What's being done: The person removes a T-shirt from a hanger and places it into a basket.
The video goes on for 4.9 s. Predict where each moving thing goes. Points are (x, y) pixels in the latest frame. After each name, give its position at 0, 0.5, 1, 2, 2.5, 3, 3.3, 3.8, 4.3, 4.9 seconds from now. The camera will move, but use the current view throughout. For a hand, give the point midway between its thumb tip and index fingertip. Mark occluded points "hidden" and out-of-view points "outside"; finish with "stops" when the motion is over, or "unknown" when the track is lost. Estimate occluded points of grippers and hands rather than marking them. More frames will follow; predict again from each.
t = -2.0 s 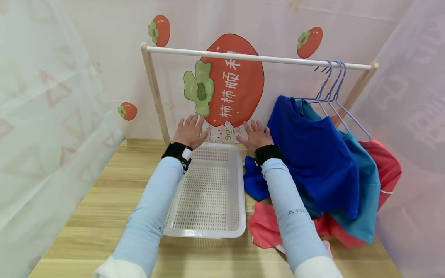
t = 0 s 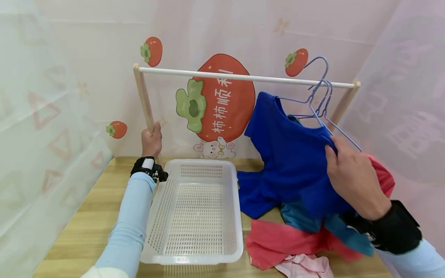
royal blue T-shirt: (292, 162) (291, 200) (296, 218) (304, 226) (308, 225) (307, 228) (308, 233) (288, 219) stops
blue wire hanger: (313, 112) (305, 164) (308, 195) (319, 210) (333, 216) (313, 198) (293, 177) (288, 149) (295, 130) (290, 124)
left hand: (155, 131) (155, 130) (161, 135) (269, 203) (262, 191) (267, 200) (283, 213) (190, 131) (160, 124) (152, 129)
right hand: (326, 146) (324, 205) (336, 234) (324, 208) (342, 213) (329, 199) (298, 167) (283, 124) (289, 101) (288, 107)

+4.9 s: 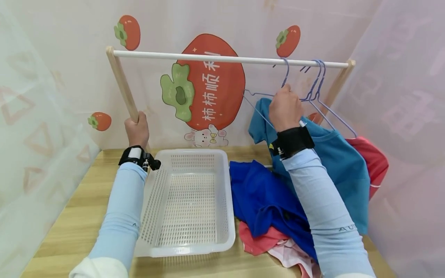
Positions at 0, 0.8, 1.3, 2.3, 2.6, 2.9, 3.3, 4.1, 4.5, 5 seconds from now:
royal blue T-shirt: (268, 202) (258, 198) (270, 201) (274, 194) (256, 170) (206, 147) (191, 203) stops
teal T-shirt: (327, 164) (327, 164) (327, 164) (327, 164) (327, 164) (327, 164) (327, 164) (327, 164) (302, 159) (297, 153)
blue wire hanger: (311, 107) (311, 107) (311, 107) (311, 107) (311, 107) (311, 107) (311, 107) (311, 107) (311, 108) (306, 97)
left hand: (136, 119) (139, 119) (178, 136) (270, 173) (252, 134) (197, 105) unknown
right hand: (279, 90) (262, 198) (279, 207) (277, 176) (258, 138) (204, 114) (188, 162) (302, 135) (317, 122) (318, 112)

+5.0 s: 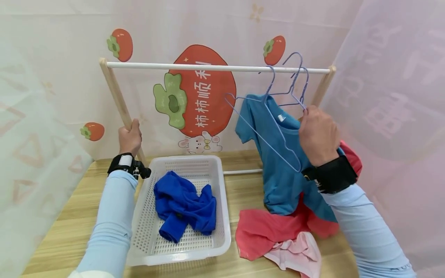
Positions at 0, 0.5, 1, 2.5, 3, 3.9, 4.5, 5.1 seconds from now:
teal T-shirt: (285, 154) (296, 170) (284, 196) (238, 178) (246, 192) (266, 196) (270, 206) (246, 209)
blue wire hanger: (292, 102) (325, 126) (309, 182) (225, 139) (244, 157) (289, 175) (274, 157) (267, 133)
left hand: (133, 127) (133, 127) (132, 127) (123, 125) (205, 159) (208, 180) (250, 196) (201, 155)
right hand: (303, 115) (337, 146) (323, 205) (242, 151) (254, 167) (297, 178) (284, 160) (262, 120)

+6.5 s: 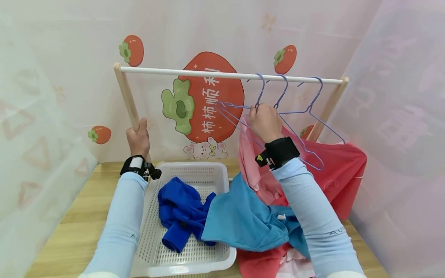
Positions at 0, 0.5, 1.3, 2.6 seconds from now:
teal T-shirt: (249, 219) (249, 219) (259, 228) (271, 207)
right hand: (252, 112) (249, 204) (262, 229) (268, 177)

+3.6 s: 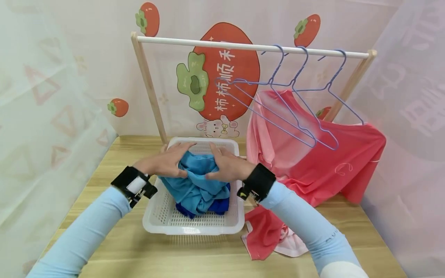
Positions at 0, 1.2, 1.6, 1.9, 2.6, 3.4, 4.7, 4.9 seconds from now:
teal T-shirt: (197, 184) (206, 168) stops
red and pink T-shirt: (306, 166) (306, 166) (306, 166) (300, 166) (329, 168) (302, 199) (292, 187) (290, 189)
blue wire hanger: (327, 100) (327, 100) (325, 100) (321, 101) (363, 95) (332, 198) (299, 154) (298, 158)
left hand: (189, 154) (156, 100) (155, 102) (154, 102) (155, 102) (155, 102) (180, 105) (244, 139)
right hand: (203, 157) (335, 127) (329, 99) (325, 105) (375, 102) (342, 211) (309, 166) (306, 171)

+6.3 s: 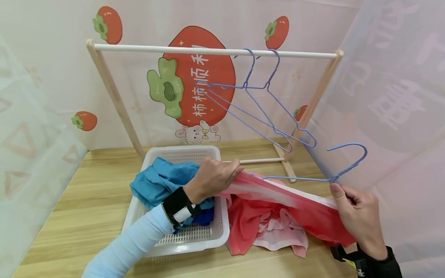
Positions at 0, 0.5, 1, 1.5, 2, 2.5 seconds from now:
red and pink T-shirt: (282, 207) (278, 211) (268, 218) stops
blue wire hanger: (323, 184) (321, 177) (262, 151) (228, 123) (242, 124) (230, 102)
left hand: (235, 173) (236, 182) (262, 194) unknown
right hand: (337, 200) (344, 197) (280, 160) (238, 128) (247, 124) (235, 97)

